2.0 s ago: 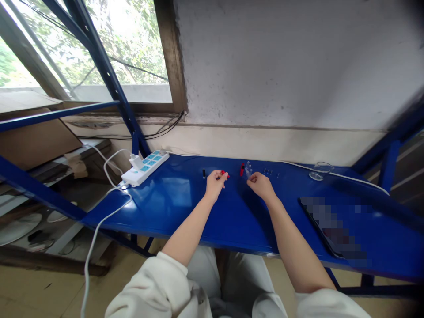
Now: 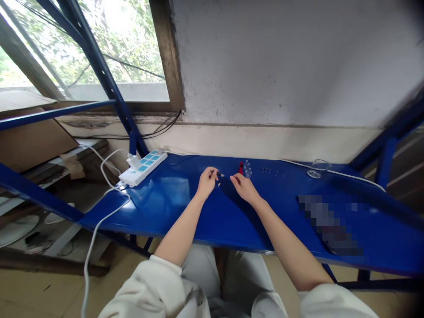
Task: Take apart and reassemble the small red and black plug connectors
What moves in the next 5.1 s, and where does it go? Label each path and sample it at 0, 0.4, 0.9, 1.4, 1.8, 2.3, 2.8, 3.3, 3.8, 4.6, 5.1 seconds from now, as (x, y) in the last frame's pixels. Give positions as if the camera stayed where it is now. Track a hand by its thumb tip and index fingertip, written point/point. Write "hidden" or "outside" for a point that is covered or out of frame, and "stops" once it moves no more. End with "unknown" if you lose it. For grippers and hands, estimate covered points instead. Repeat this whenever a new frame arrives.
black plug connector: (212, 175) (218, 174) (219, 175) (217, 174) (218, 175) (217, 174) (218, 175) (238, 177) (234, 175) (226, 172) (223, 173)
left hand: (216, 172)/(218, 172) (226, 173)/(226, 173) (225, 172)/(225, 171) (223, 171)/(223, 174) (220, 171)/(220, 180) (220, 170)/(222, 176) (227, 175)/(225, 176) (244, 179)/(241, 181) (243, 182)/(242, 171) (225, 174)/(226, 171) (223, 174)/(224, 171)
right hand: (231, 177)/(232, 183) (235, 172)/(233, 183) (233, 174)/(232, 181) (234, 176)/(231, 180) (233, 176)/(231, 181) (231, 178)/(228, 177) (245, 183)/(245, 182) (249, 183)/(249, 184) (249, 184)/(249, 185) (241, 184)/(238, 182) (237, 182)/(237, 182)

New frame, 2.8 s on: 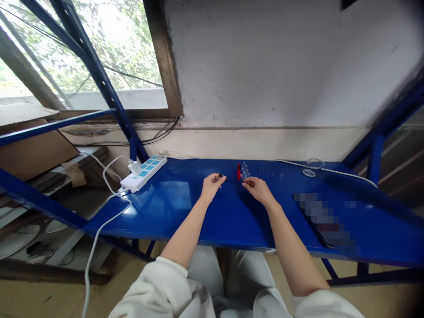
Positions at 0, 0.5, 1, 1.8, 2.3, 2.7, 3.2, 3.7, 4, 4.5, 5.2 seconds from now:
black plug connector: (217, 178) (237, 179) (233, 177) (225, 175) (222, 176) (222, 182) (216, 183) (218, 180) (203, 178) (198, 176) (198, 176)
left hand: (226, 177)/(224, 178) (243, 180)/(240, 182) (242, 184)/(240, 173) (224, 176)/(225, 173) (222, 176)/(223, 174) (221, 183)/(223, 181) (216, 184)/(218, 183) (224, 182)/(222, 184) (206, 178)/(204, 180) (199, 179)/(199, 181) (214, 176)/(209, 168)
right hand: (244, 184)/(244, 183) (248, 184)/(248, 185) (248, 185)/(248, 186) (239, 185)/(237, 184) (236, 184)/(236, 184) (229, 185)/(230, 185) (221, 186)/(222, 187) (225, 183)/(224, 183) (222, 185)/(221, 183) (241, 170)/(239, 168) (248, 183)/(249, 182)

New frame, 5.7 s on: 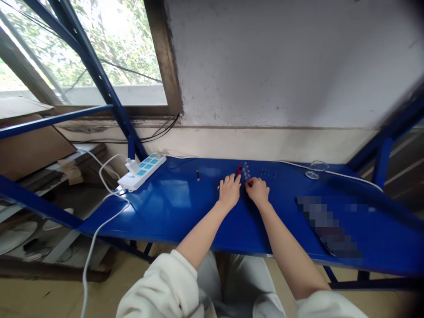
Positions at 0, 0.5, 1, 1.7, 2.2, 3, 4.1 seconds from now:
red plug connector: (239, 174) (240, 177) (237, 177) (238, 178) (237, 181) (205, 172) (202, 175)
left hand: (239, 184)/(241, 175) (238, 183)/(239, 183) (233, 178)/(234, 176) (237, 181)/(241, 175) (238, 183)/(240, 181) (203, 168)/(204, 168) (202, 172)/(202, 171)
right hand: (248, 184)/(249, 183) (245, 184)/(245, 184) (242, 186)/(243, 186) (244, 186)/(244, 187) (241, 185)/(242, 187) (238, 186)/(235, 186) (238, 185)/(235, 187)

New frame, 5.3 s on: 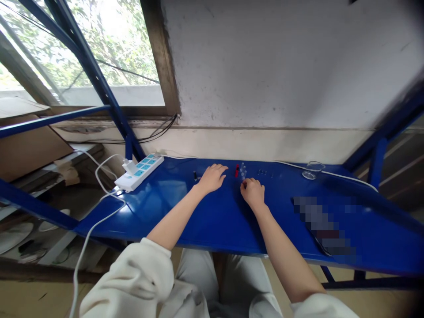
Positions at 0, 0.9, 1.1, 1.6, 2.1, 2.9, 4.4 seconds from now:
red plug connector: (237, 173) (236, 174) (230, 175) (221, 177) (223, 177) (228, 177) (212, 175)
clear connector sleeve: hidden hidden hidden (233, 174) (232, 177) (230, 184) hidden
left hand: (225, 175)/(229, 169) (234, 175)/(235, 176) (228, 175)/(228, 176) (219, 176)/(217, 177) (219, 177)/(218, 178) (223, 180)/(227, 175) (200, 176)/(201, 170)
right hand: (244, 184)/(244, 184) (238, 185)/(240, 178) (237, 184)/(239, 178) (234, 183)/(232, 183) (240, 178)/(239, 178) (230, 184)/(228, 180) (212, 181)/(213, 179)

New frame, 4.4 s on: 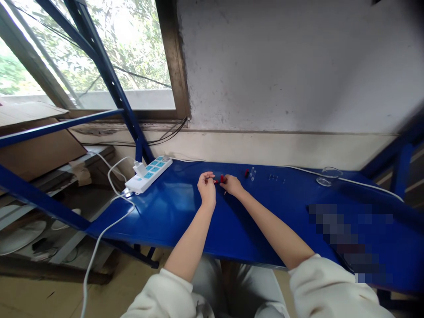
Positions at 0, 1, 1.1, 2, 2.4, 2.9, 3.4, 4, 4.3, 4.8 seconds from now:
black plug connector: (246, 175) hidden hidden (240, 187) (231, 182) (229, 182) (234, 182) (234, 181) (237, 185) (240, 183)
clear connector sleeve: hidden hidden hidden hidden (246, 173) (245, 176) (244, 179) (240, 181) hidden hidden
left hand: (210, 180)/(212, 174) (247, 178)/(249, 178) (247, 178)/(249, 179) (242, 187)/(242, 185) (235, 181)/(233, 180) (232, 179)/(231, 178) (237, 180)/(236, 179) (235, 181)/(234, 178) (234, 181)/(235, 176) (222, 176)/(225, 172)
right hand: (221, 185)/(223, 183) (251, 185)/(250, 179) (250, 185)/(250, 179) (249, 186)/(246, 182) (253, 175)/(251, 175) (253, 174)/(253, 176) (249, 176)/(250, 178) (242, 182)/(240, 183) (237, 188)/(237, 186) (238, 186)/(240, 187)

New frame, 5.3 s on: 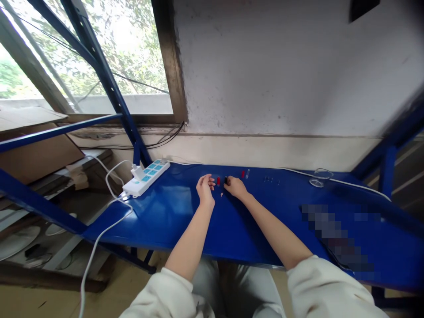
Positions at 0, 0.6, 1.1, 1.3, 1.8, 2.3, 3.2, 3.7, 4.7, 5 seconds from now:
red plug connector: (242, 175) (242, 175) (242, 175) (242, 175) (241, 177) (240, 189) (235, 183) (238, 186) (233, 181) (233, 180)
left hand: (208, 176)/(211, 176) (236, 190)/(238, 193) (237, 191)/(238, 195) (237, 192)/(238, 195) (238, 191)/(240, 191) (237, 190)/(240, 189) (231, 183)/(231, 181) (237, 188)/(236, 186) (221, 177)/(223, 181) (230, 188)/(229, 192)
right hand: (226, 185)/(227, 184) (235, 192)/(233, 190) (246, 185)/(245, 184) (245, 179)/(253, 176) (241, 179)/(242, 180) (237, 192)/(239, 195) (239, 187)/(240, 191) (243, 187)/(238, 186) (232, 185)/(233, 186) (234, 189)/(238, 186)

